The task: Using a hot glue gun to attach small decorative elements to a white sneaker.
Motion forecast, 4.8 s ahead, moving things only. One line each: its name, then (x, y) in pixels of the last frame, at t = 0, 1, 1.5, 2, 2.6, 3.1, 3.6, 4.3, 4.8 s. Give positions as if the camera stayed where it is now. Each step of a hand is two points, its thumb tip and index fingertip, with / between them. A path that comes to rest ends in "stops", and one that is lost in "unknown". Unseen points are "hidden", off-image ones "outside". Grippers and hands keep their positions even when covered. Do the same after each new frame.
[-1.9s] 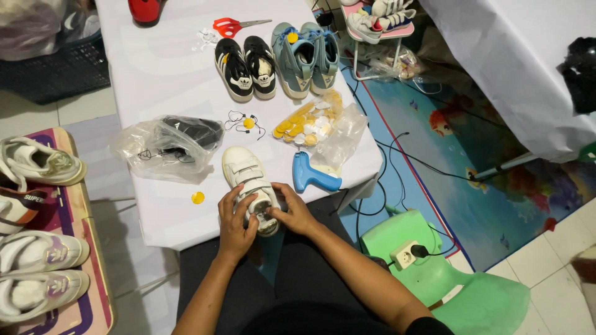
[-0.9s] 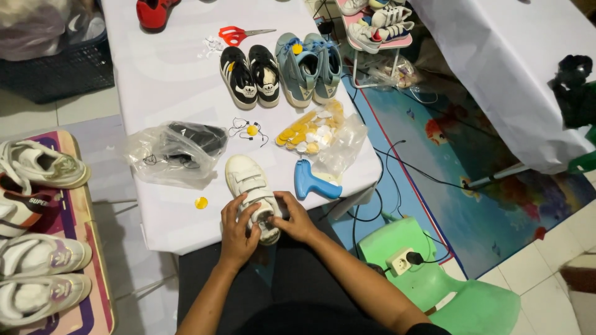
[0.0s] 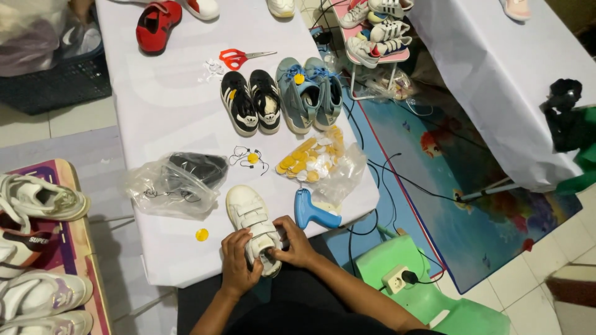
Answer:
right hand: (270, 252)/(273, 225) (272, 253)/(274, 226) (272, 253)/(275, 226) (272, 253)/(274, 226) (272, 253)/(274, 226) (271, 252)/(275, 225) (272, 254)/(276, 227) (272, 252)/(256, 227) (272, 253)/(257, 228)

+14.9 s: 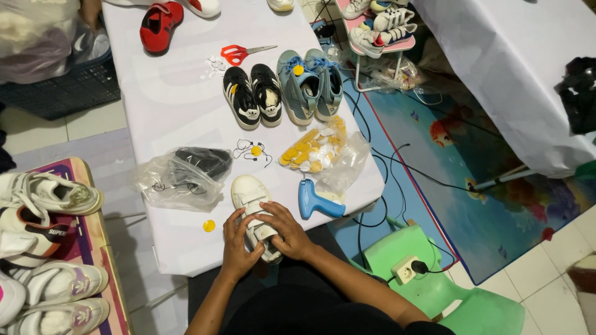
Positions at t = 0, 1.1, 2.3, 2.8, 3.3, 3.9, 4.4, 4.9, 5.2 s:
right hand: (275, 239)/(258, 216) (275, 239)/(258, 217) (275, 239)/(258, 216) (271, 240)/(263, 209) (268, 231)/(274, 215) (271, 232)/(277, 217) stops

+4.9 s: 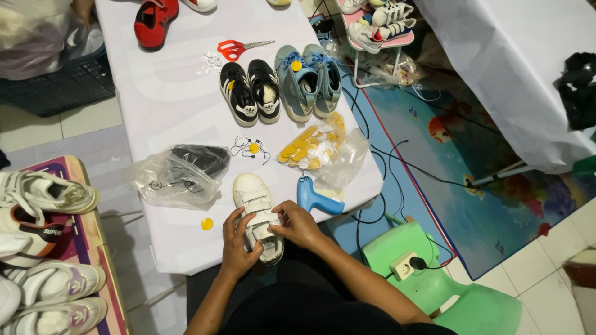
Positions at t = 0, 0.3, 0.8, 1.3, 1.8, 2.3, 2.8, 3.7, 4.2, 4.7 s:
right hand: (271, 230)/(276, 214) (272, 231)/(278, 218) (272, 230)/(276, 215) (270, 231)/(276, 220) (272, 231)/(272, 219) (267, 230)/(271, 220) (268, 219)/(275, 217) (272, 217)/(277, 217) (269, 232)/(267, 207) (270, 235)/(269, 211)

